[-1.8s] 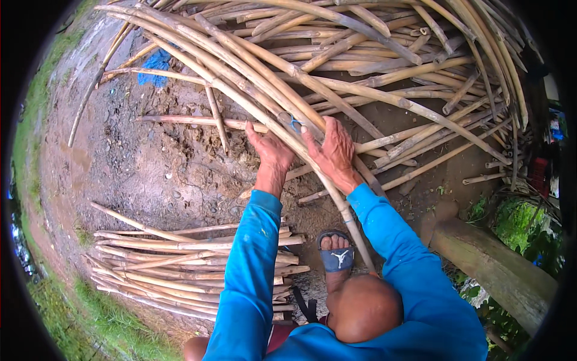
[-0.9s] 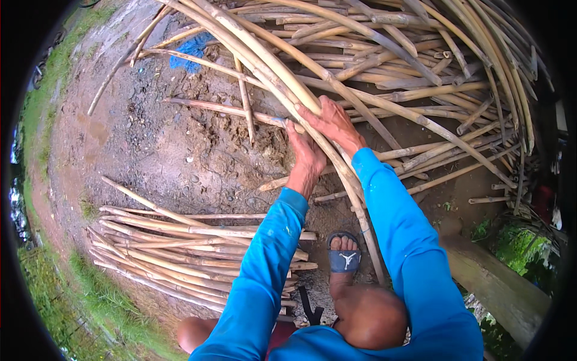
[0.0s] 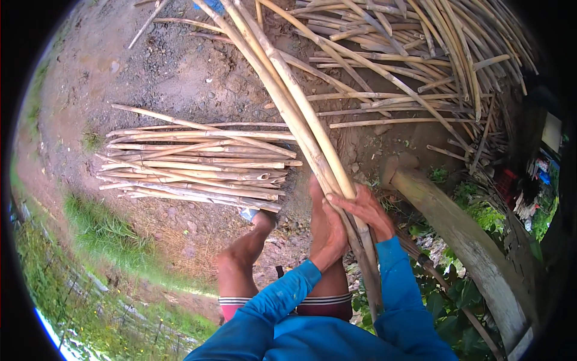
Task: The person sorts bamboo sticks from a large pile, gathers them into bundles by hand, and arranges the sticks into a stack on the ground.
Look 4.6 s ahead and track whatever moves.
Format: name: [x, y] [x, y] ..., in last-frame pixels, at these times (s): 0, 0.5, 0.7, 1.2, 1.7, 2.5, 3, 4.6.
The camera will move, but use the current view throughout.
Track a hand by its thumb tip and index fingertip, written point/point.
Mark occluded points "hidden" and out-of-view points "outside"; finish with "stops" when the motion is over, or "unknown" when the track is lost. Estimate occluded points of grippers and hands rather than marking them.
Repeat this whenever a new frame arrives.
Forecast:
bundle of bamboo sticks with a blue string: [311, 140] [311, 164] [304, 166] [230, 205] [137, 351] outside [177, 341] [77, 347]
left hand: [318, 200]/[330, 186] [301, 188]/[322, 200] [277, 145]/[313, 145] [193, 210]/[233, 180] outside/[99, 336] outside outside/[163, 354] unknown
right hand: [333, 198]/[335, 187] [324, 210]/[324, 200] [319, 212]/[327, 202] [284, 281]/[306, 258] [189, 357]/[163, 327] outside [191, 338]/[167, 328] unknown

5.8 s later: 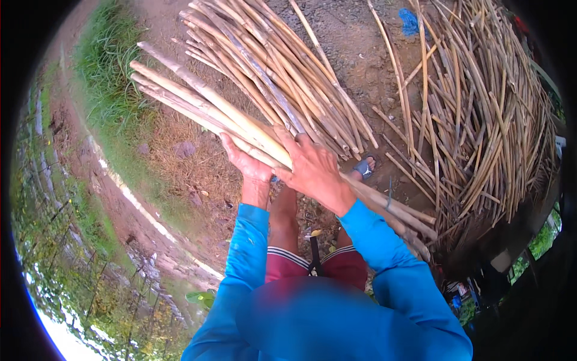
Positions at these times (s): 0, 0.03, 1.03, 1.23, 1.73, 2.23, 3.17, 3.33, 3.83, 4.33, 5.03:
bundle of bamboo sticks with a blue string: [266, 144] [263, 140] [283, 93] [287, 95] [282, 96] [282, 97] [304, 101] [302, 101] [293, 90] [294, 78] [287, 82]
left hand: [223, 140]/[245, 119] [219, 131]/[242, 111] [277, 87]/[261, 96] [285, 92]/[262, 98] [305, 142]/[284, 138] [264, 122]/[261, 124] [333, 150]/[318, 157] [334, 150]/[318, 159] [302, 144]/[302, 148] [324, 145]/[301, 146] [325, 150]/[308, 150]
right hand: [285, 176]/[288, 134] [287, 170]/[290, 128] [292, 112]/[300, 93] [297, 111]/[301, 95] [298, 121]/[306, 109] [298, 123]/[300, 112] [317, 98]/[330, 90] [316, 99]/[327, 93] [313, 80]/[319, 75] [282, 60]/[293, 54] [280, 98]/[295, 82]

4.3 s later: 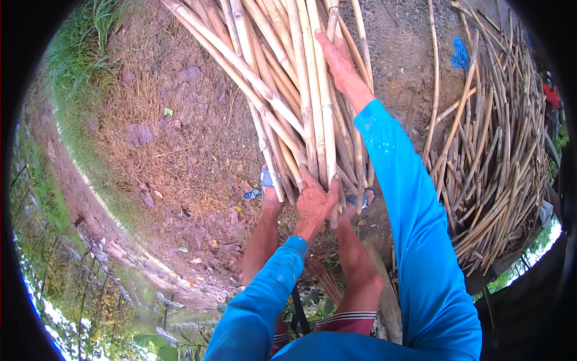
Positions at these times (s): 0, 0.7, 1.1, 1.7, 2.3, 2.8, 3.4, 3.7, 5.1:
bundle of bamboo sticks with a blue string: [310, 72] [295, 74] [313, 92] [310, 93] [327, 104] [324, 109] [332, 120] [321, 90] [351, 137]
left hand: [326, 179]/[290, 170] [322, 182]/[296, 174] [318, 167]/[313, 172] [298, 121]/[300, 124] [260, 117]/[240, 124] [250, 111]/[236, 122] [222, 139]/[224, 141] [282, 130]/[275, 129] [308, 161]/[292, 165]
right hand: [306, 39]/[316, 38] [281, 95]/[310, 79] [300, 92]/[307, 87] [301, 101]/[296, 99] [339, 107]/[306, 111] [320, 112]/[304, 118] [327, 118]/[313, 122] [332, 121]/[312, 123] [364, 140]/[329, 145]

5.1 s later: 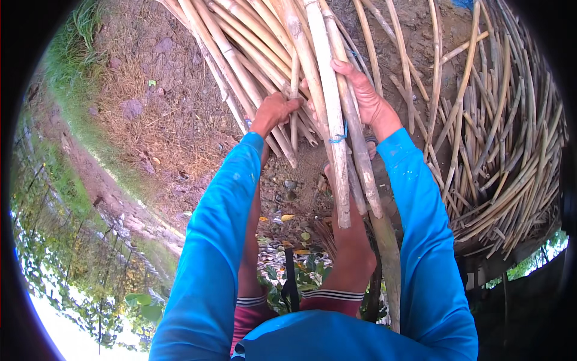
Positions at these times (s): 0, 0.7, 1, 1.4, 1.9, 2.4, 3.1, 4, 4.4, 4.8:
bundle of bamboo sticks with a blue string: [323, 63] [342, 44] [354, 50] [321, 30] [264, 20] [261, 50] [264, 50] [287, 42] stops
left hand: [298, 104]/[285, 110] [320, 85]/[339, 84] [314, 68]/[322, 77] [298, 35]/[328, 44] [244, 69]/[277, 60] [247, 70]/[256, 77] [265, 94]/[267, 106] [289, 111]/[284, 135] [410, 102]/[395, 107] [436, 87]/[429, 94]
right hand: [333, 62]/[302, 77] [357, 60]/[333, 69] [361, 66]/[339, 75] [325, 90]/[348, 81] [290, 114]/[315, 89] [285, 99]/[313, 71] [354, 139]/[336, 140] [405, 173]/[398, 177] [431, 133]/[429, 136] [434, 130]/[440, 130]

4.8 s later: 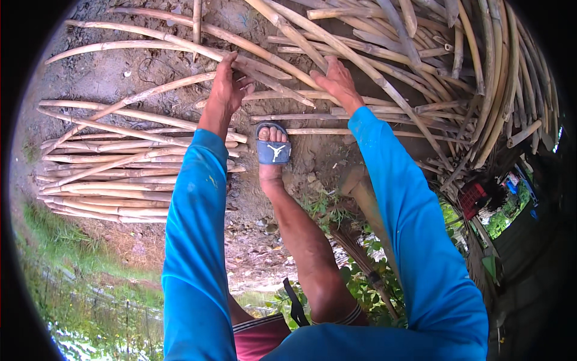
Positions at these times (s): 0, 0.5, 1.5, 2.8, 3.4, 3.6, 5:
small bundle of bamboo sticks: [203, 41] [167, 65] [190, 124] [250, 96] [208, 139] [203, 146] [145, 319]
left hand: [233, 55]/[245, 62] [206, 117]/[211, 138] [254, 138]/[264, 146] [233, 120]/[271, 101] [216, 140]/[241, 140] [217, 147]/[239, 140] [88, 323]/[109, 339]
right hand: [311, 72]/[328, 59] [286, 86]/[298, 78] [323, 71]/[333, 72] [310, 143]/[318, 116] [274, 172]/[278, 135] [276, 174]/[285, 134] [171, 323]/[147, 294]

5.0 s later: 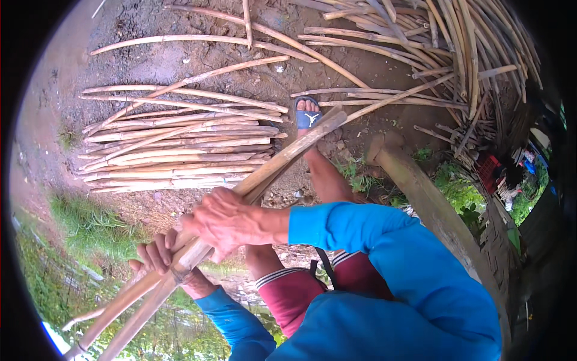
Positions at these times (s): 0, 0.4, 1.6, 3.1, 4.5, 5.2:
small bundle of bamboo sticks: [198, 244] [175, 266] [181, 228] [159, 145] [179, 134] [198, 120]
long pale bamboo stick: [185, 91] [185, 91] [185, 91] [185, 91] [184, 98] [213, 92]
long tan bamboo stick: [203, 38] [203, 38] [203, 38] [203, 38] [203, 38] [214, 57]
left hand: [129, 256]/[151, 269] [110, 304]/[136, 306] [146, 247]/[163, 230] [154, 165]/[162, 157] [202, 130]/[187, 121] [218, 83]/[212, 80]
right hand: [224, 251]/[206, 215] [203, 279]/[167, 241] [219, 193]/[195, 168] [180, 151]/[191, 118] [271, 120]/[279, 110] [306, 87]/[311, 80]

